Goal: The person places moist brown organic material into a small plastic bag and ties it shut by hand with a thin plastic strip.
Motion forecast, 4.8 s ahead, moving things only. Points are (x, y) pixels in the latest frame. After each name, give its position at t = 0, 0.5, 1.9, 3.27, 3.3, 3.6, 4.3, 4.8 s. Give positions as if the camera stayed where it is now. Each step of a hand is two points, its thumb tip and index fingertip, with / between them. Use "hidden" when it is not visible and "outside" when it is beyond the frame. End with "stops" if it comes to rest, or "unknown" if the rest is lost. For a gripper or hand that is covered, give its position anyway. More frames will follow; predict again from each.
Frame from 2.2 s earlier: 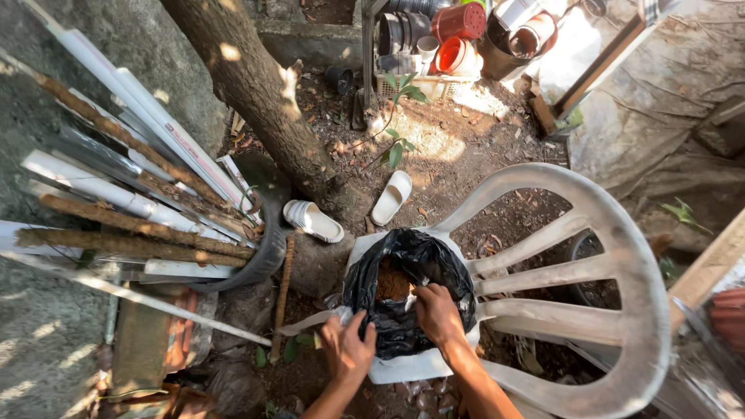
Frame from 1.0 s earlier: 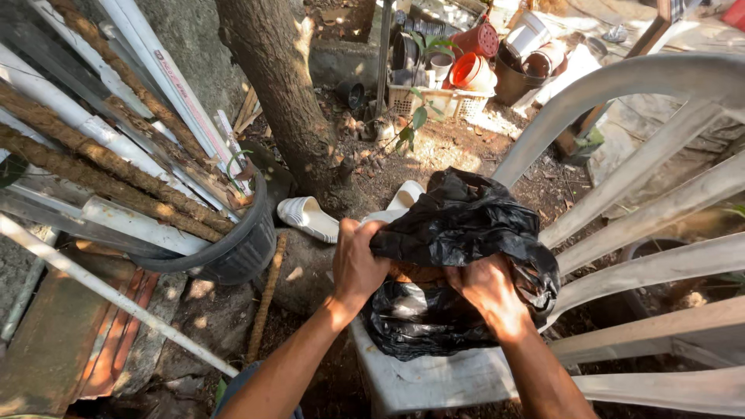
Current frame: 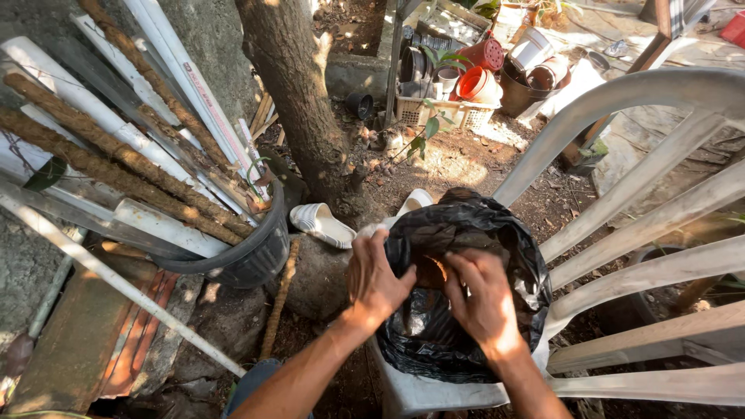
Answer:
black plastic bag: (463, 289) (438, 291) (446, 293) (449, 299) stops
small clear plastic bag: (370, 232) (349, 314) hidden (405, 261) stops
left hand: (413, 269)/(380, 226) (364, 257)/(367, 245) (376, 248)/(370, 230) (404, 262)/(400, 257) (404, 262)/(401, 257) (409, 258)/(405, 253) (409, 250)/(412, 251) (407, 258)/(405, 244)
right hand: (449, 274)/(450, 256) (459, 237)/(454, 233) (439, 288)/(434, 269) (413, 287)/(407, 271) (415, 290)/(409, 271) (429, 276)/(418, 262) (429, 266)/(416, 238) (421, 255)/(423, 237)

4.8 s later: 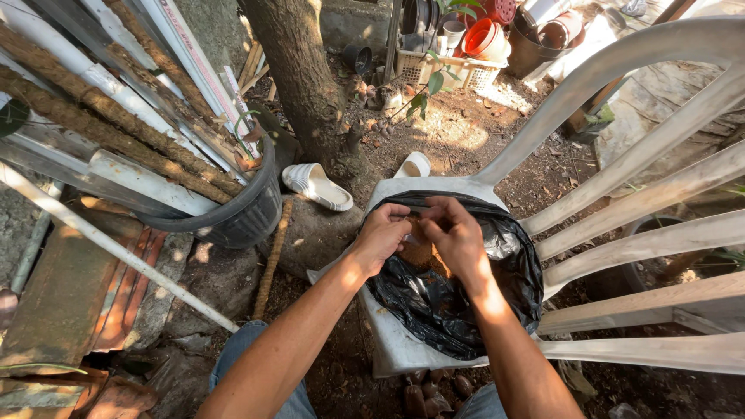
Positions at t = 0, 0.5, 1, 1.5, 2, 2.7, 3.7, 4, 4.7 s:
small clear plastic bag: (411, 230) (399, 217) (399, 213) (393, 216) (403, 227) (412, 211) (408, 209) (401, 205) (387, 202)
left hand: (410, 227)/(408, 214) (394, 219)/(395, 201) (396, 224)/(391, 206) (380, 206)/(386, 201) (393, 211)/(398, 210) (412, 216)/(409, 194) (402, 212)/(404, 185) (395, 205)/(394, 177) (380, 204)/(385, 199)
right hand: (426, 224)/(429, 204) (406, 226)/(410, 223) (405, 210)/(417, 216) (415, 219)/(415, 220) (418, 265)/(413, 245) (433, 227)/(416, 206) (412, 218)/(414, 215) (407, 213)/(415, 203) (392, 204)/(397, 207)

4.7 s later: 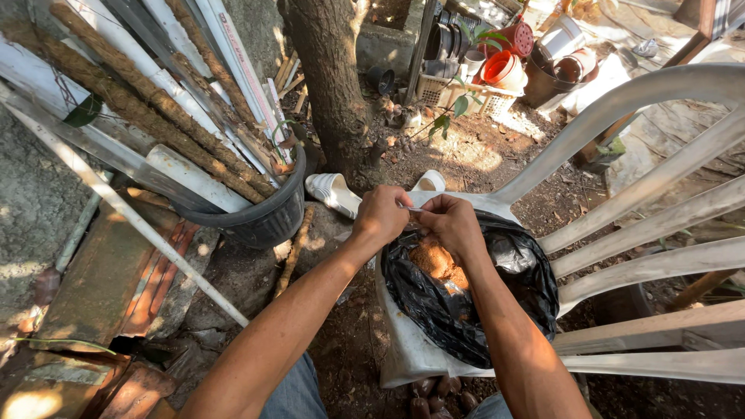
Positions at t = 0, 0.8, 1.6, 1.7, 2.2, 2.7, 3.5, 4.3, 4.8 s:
small clear plastic bag: (411, 209) (376, 232) (387, 222) (382, 228) (372, 250) (376, 227) (374, 227) (371, 206) (366, 210)
left hand: (404, 212)/(409, 207) (393, 196)/(388, 192) (395, 228)/(399, 226) (391, 230)/(398, 228) (384, 255)/(379, 215) (400, 245)/(391, 221) (393, 242)/(389, 223) (384, 244)/(385, 236) (372, 258)/(374, 254)
right hand: (416, 212)/(421, 215) (402, 226)/(404, 213) (395, 209)/(397, 211) (392, 219)/(397, 211) (389, 232)/(386, 226) (384, 224)/(380, 218) (382, 224)/(382, 235) (398, 199)/(396, 193) (388, 181)/(385, 179)

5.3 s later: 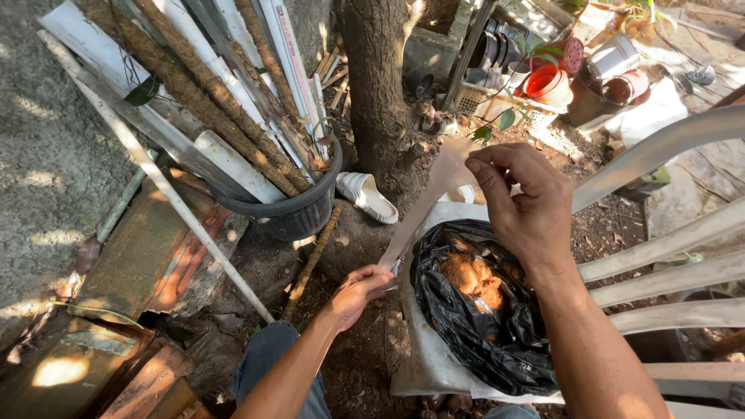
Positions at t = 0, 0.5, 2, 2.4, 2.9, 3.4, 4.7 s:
small clear plastic bag: (421, 209) (435, 213) (453, 222) (471, 239) (507, 223) (486, 241) (489, 283)
left hand: (386, 279)/(389, 279) (381, 279)/(390, 271) (387, 296)/(402, 295) (409, 337)/(410, 325) (434, 305)/(439, 314) (434, 297)/(439, 305) (446, 334)/(441, 291)
right hand: (475, 165)/(475, 162) (494, 155)/(498, 151) (522, 150)/(527, 148) (549, 140)/(551, 140) (622, 131)/(618, 142) (431, 302)/(417, 274) (447, 314)/(438, 308)

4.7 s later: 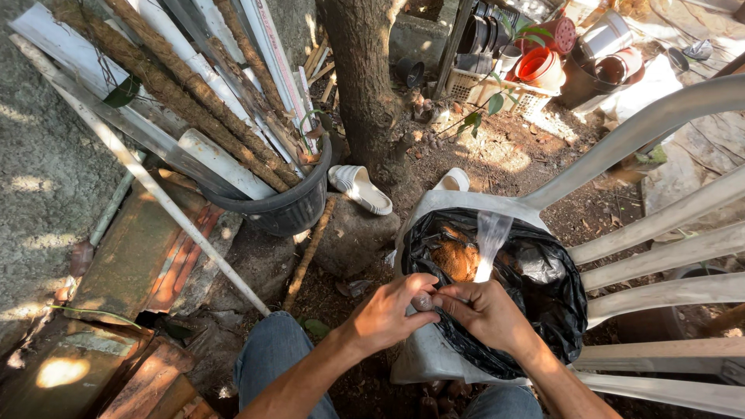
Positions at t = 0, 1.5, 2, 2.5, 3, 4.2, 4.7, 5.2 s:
small clear plastic bag: (480, 270) (466, 269) (469, 272) (453, 300) (441, 298) (425, 283) (423, 281) (442, 270)
left hand: (439, 323)/(432, 281) (438, 311)/(431, 291) (436, 307)/(439, 293) (432, 313)/(437, 316) (427, 298)/(433, 293) (423, 319)/(428, 323) (423, 316)/(422, 316) (429, 296)/(423, 289)
right hand: (439, 303)/(430, 298) (437, 299)/(434, 308) (440, 296)/(439, 306) (464, 300)/(457, 300) (445, 323)/(442, 307) (434, 327)/(431, 310) (436, 325)/(441, 314) (435, 303)/(444, 296)

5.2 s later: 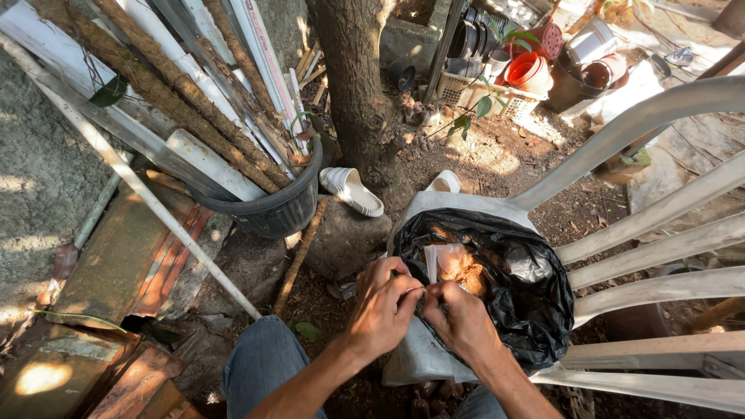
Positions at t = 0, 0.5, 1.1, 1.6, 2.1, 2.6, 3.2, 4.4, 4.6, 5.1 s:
small clear plastic bag: (432, 270) (430, 278) (429, 269) (430, 284) (441, 290) (428, 293) (441, 304) (444, 284) (444, 282) (452, 275)
left hand: (419, 296)/(413, 290) (414, 286)/(421, 287) (417, 286)/(415, 278) (416, 274)/(413, 270) (426, 289)/(422, 288) (405, 273)/(404, 272) (426, 295)/(421, 293) (427, 298)/(427, 299) (433, 294)/(429, 287) (437, 302)/(448, 298)
right hand: (426, 303)/(435, 296) (427, 292)/(426, 280) (427, 292)/(424, 296) (444, 304)/(441, 306) (472, 286)/(467, 295) (438, 305)/(438, 311) (435, 307)/(434, 302) (451, 275)/(450, 273) (453, 274)/(452, 272) (474, 244)/(476, 232)

